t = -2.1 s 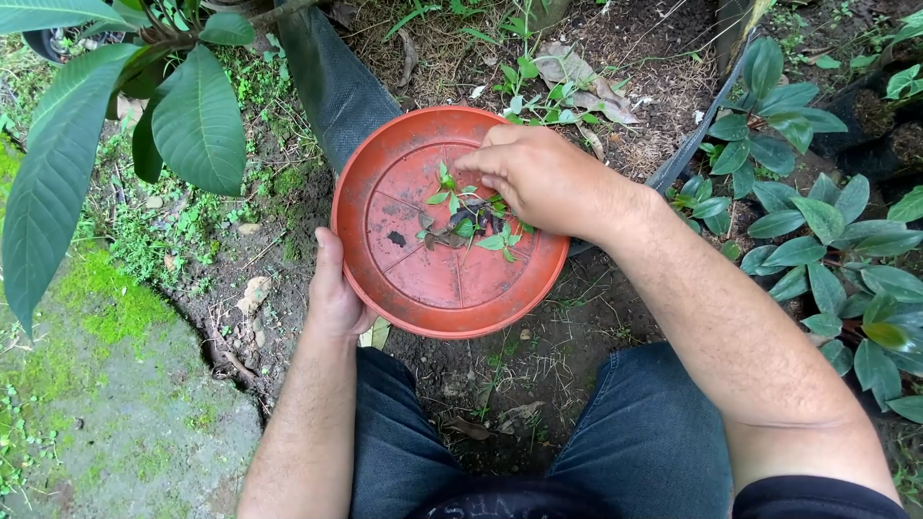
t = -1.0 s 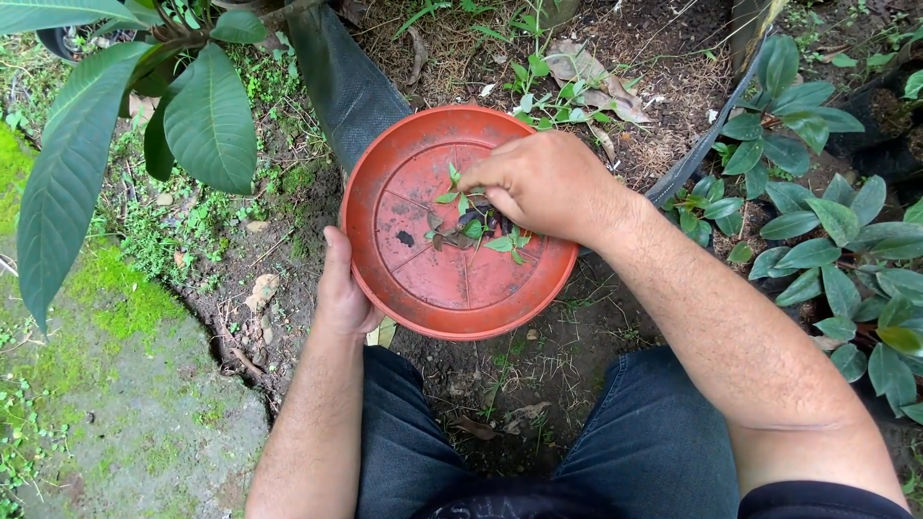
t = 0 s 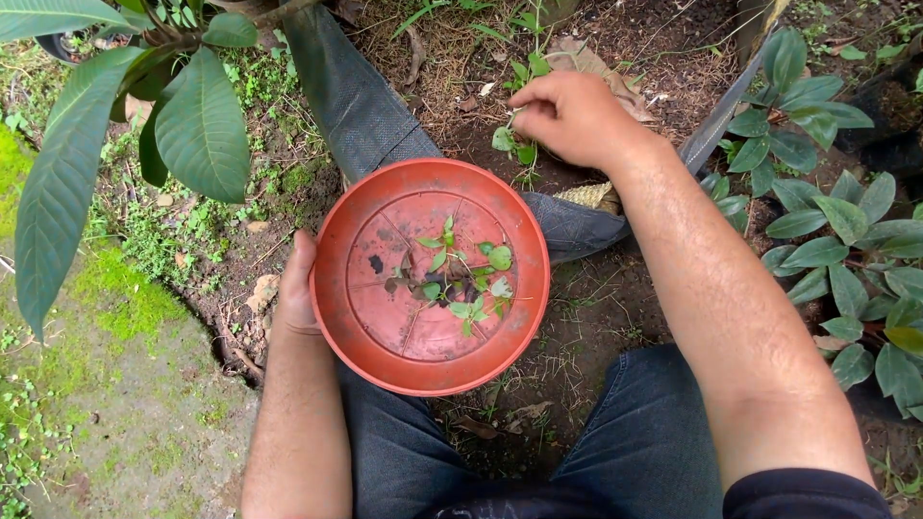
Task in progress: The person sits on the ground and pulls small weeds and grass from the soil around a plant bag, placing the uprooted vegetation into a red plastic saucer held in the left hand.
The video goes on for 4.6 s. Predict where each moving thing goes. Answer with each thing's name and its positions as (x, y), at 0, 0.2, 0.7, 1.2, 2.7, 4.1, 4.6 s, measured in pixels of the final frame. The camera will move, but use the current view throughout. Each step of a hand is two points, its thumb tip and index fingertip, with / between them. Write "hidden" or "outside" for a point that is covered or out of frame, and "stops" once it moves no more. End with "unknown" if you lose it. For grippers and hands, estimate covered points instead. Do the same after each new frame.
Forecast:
red plastic saucer: (430, 277) (421, 274) (412, 275) (421, 270) (436, 231) (407, 233) (418, 236)
small round green leaf: (503, 140) (503, 140) (510, 135) (513, 115) (474, 151) (472, 197) (480, 204)
left hand: (304, 235)/(367, 213) (292, 234)/(374, 224) (279, 237)/(366, 226) (289, 233)/(370, 221) (298, 228)/(384, 191) (275, 219)/(336, 189) (284, 220)/(344, 193)
right hand: (514, 123)/(507, 108) (511, 174)/(487, 119) (516, 127)/(518, 130) (526, 107)/(528, 114) (481, 140)/(470, 139) (599, 171)/(596, 143) (603, 139)/(590, 132)

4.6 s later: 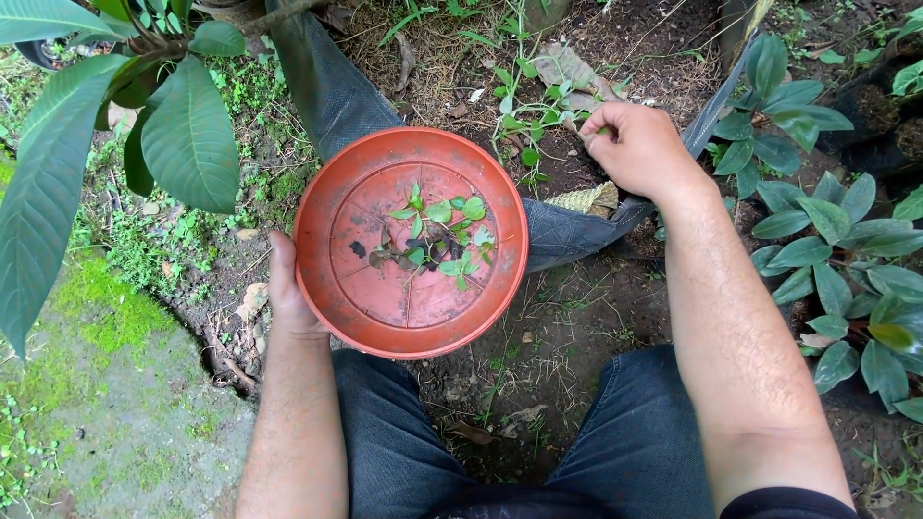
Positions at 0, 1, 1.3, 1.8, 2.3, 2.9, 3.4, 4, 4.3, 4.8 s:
red plastic saucer: (411, 242) (432, 245) (440, 242) (443, 239) (439, 237) (440, 235) (442, 236) (451, 237) (451, 231) (451, 226)
small round green leaf: (473, 209) (495, 209) (501, 205) (504, 202) hidden hidden hidden hidden hidden hidden
small curled dry leaf: (580, 130) (550, 130) (516, 135) (467, 171) (447, 162) (441, 172) (449, 182) (453, 189) (455, 193) (452, 184)
left hand: (275, 228)/(336, 199) (297, 236)/(375, 200) (304, 237)/(375, 207) (310, 234)/(372, 201) (312, 222)/(376, 196) (316, 229)/(367, 200) (316, 231)/(367, 203) (325, 222)/(365, 187) (322, 222)/(369, 188) (317, 219)/(376, 192)
right hand: (593, 144)/(580, 136) (553, 131)/(561, 145) (524, 135)/(520, 135) (489, 152)/(464, 125) (468, 166)/(429, 145) (453, 169)/(450, 171) (460, 177)/(458, 171) (465, 202)/(467, 202) (483, 183)/(449, 174) (477, 206)/(448, 191)

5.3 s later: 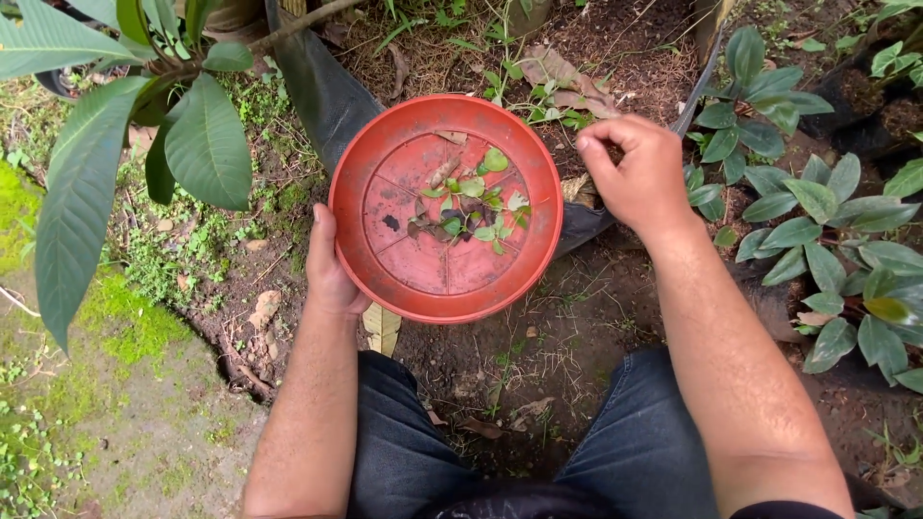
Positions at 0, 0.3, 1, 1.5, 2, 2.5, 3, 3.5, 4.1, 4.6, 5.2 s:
red plastic saucer: (446, 209) (446, 197) (447, 202) (458, 203) (459, 225) (451, 227) (449, 215) (456, 191) (466, 193) stops
small round green leaf: (495, 160) (494, 152) (501, 164) (517, 169) (515, 190) (506, 189) (503, 176) (510, 151) (518, 154) stops
small curled dry leaf: (443, 172) (444, 162) (449, 165) (462, 164) (462, 189) (455, 189) (451, 178) (458, 154) (466, 156) stops
large crumpled brown leaf: (568, 84) (568, 84) (568, 80) (566, 78) (555, 80) (563, 78) (552, 72) (548, 73) (567, 66) (566, 74) (571, 75)
left hand: (320, 204)/(371, 179) (326, 190)/(378, 168) (324, 187)/(385, 170) (330, 176)/(396, 164) (334, 211)/(398, 190) (327, 215)/(390, 189) (321, 207)/(380, 176) (328, 181)/(385, 150) (340, 181)/(393, 152) (350, 179)/(390, 150) (348, 177)/(391, 151)
right hand: (585, 138)/(574, 142) (588, 142)/(576, 154) (608, 129)/(604, 108) (602, 134)/(602, 96) (586, 126)/(602, 117) (597, 112)/(610, 81) (564, 109)/(574, 93) (581, 93)/(579, 89) (603, 81)/(599, 71) (599, 111)/(600, 111) (595, 115)/(599, 113)

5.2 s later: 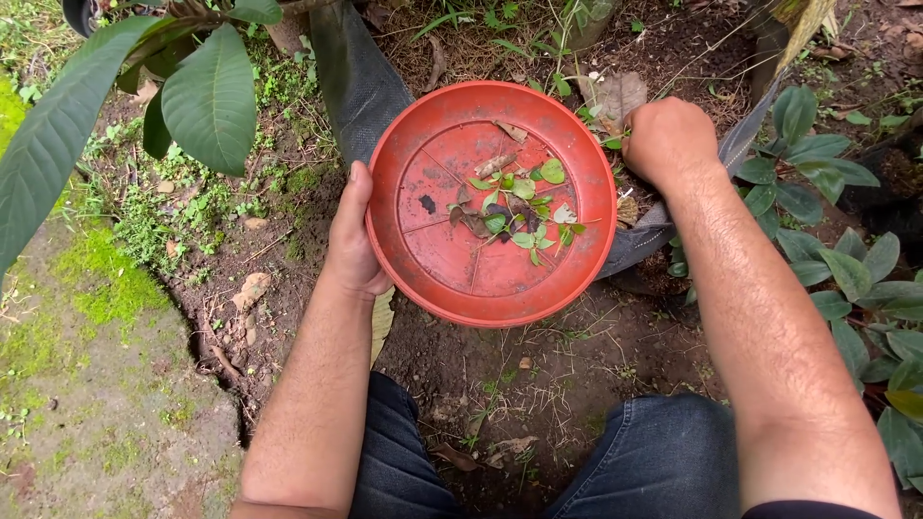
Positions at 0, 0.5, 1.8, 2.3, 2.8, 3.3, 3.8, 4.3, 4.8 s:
red plastic saucer: (490, 203) (490, 204) (419, 220) (417, 233) (423, 232) stops
small round green leaf: (552, 172) (550, 171) (489, 196) (491, 213) (497, 211) stops
small curled dry leaf: (495, 166) (492, 166) (435, 180) (438, 193) (443, 192) stops
flat brown dry leaf: hidden hidden hidden (605, 76) (601, 74) (625, 73) stops
green weed sprig: hidden hidden hidden hidden hidden hidden (607, 127) (597, 133) (590, 141)
left hand: (365, 163)/(416, 145) (359, 167)/(425, 150) (289, 167)/(371, 158) (286, 168)/(371, 172) (290, 169)/(374, 168) stops
right hand: (634, 148)/(638, 146) (639, 99)/(630, 96) (569, 110)/(561, 92) (628, 129)/(594, 113) (612, 136)/(595, 126) (634, 118)/(612, 111) (621, 136)/(603, 118) (597, 149)/(592, 145) (609, 151)/(588, 155)

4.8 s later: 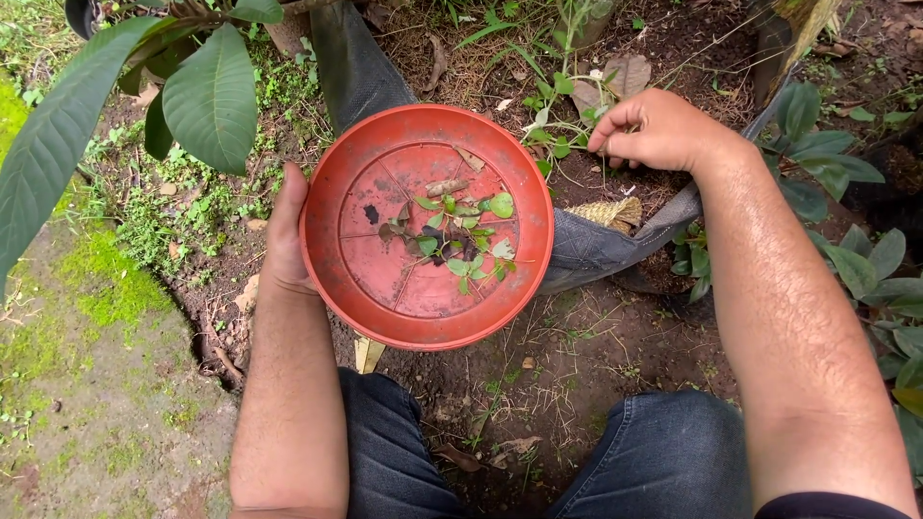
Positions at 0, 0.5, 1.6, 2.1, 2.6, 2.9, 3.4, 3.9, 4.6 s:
red plastic saucer: (427, 226) (427, 225) (451, 217) (438, 214) (429, 213) stops
small round green leaf: (500, 205) (501, 203) (521, 191) (507, 184) stops
small curled dry leaf: (447, 187) (448, 186) (464, 178) (446, 175) (438, 175) stops
green weed sprig: (591, 138) (587, 130) (510, 152) (474, 180) stops
left hand: (293, 167)/(375, 161) (291, 166)/(376, 162) (317, 162)/(393, 152) (300, 165)/(377, 149) (290, 162)/(367, 149) stops
right hand: (610, 148)/(589, 152) (592, 150)/(588, 158) (519, 155)/(499, 144) (545, 86)/(523, 74) (574, 150)/(571, 128) (579, 144)/(570, 139) (574, 137)/(584, 138) (582, 148)/(572, 144) (566, 142)/(554, 128)

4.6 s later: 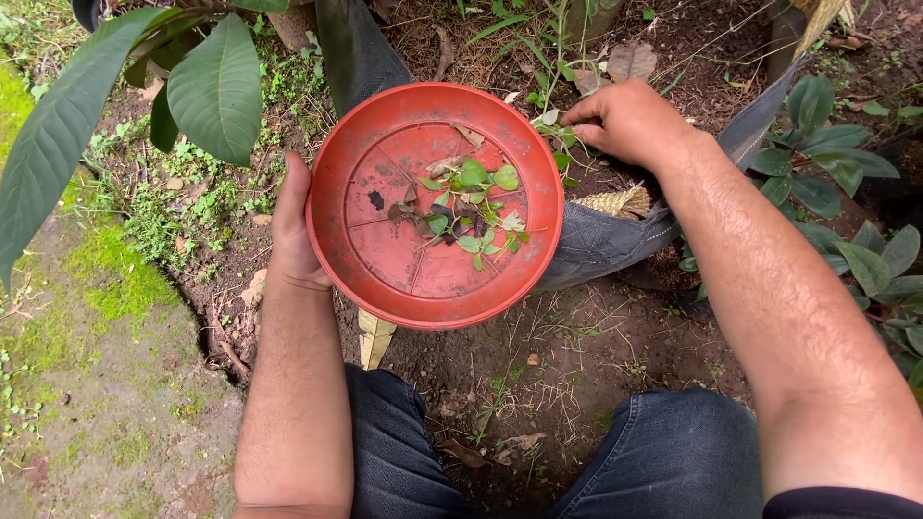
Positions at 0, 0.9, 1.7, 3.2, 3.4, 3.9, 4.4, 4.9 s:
red plastic saucer: (436, 206) (434, 206) (439, 207) (416, 218) (382, 237) (381, 233) (386, 230) (396, 222)
small round green leaf: (506, 177) (505, 178) (510, 181) (491, 194) (463, 219) (459, 212) (463, 209) (472, 201)
small curled dry leaf: (444, 166) (445, 167) (449, 168) (431, 180) (407, 197) (403, 195) (405, 192) (415, 185)
green weed sprig: (473, 173) (474, 172) (478, 175) (459, 188) (429, 213) (427, 207) (431, 204) (443, 196)
green weed sprig: (567, 136) (571, 141) (572, 141) (451, 214) (419, 237) (418, 232) (422, 229) (434, 221)
left hand: (294, 156)/(374, 147) (294, 159)/(373, 151) (297, 159)/(380, 146) (277, 167)/(372, 146) (243, 173)/(341, 169) (241, 169)/(331, 166) (242, 168)/(325, 158) (255, 166)/(347, 161)
right hand: (574, 136)/(562, 121) (585, 135)/(580, 132) (597, 124)/(577, 125) (503, 113)/(497, 112) (517, 158)/(501, 140) (538, 141)/(533, 143) (531, 140)/(526, 141) (509, 98)/(504, 97)

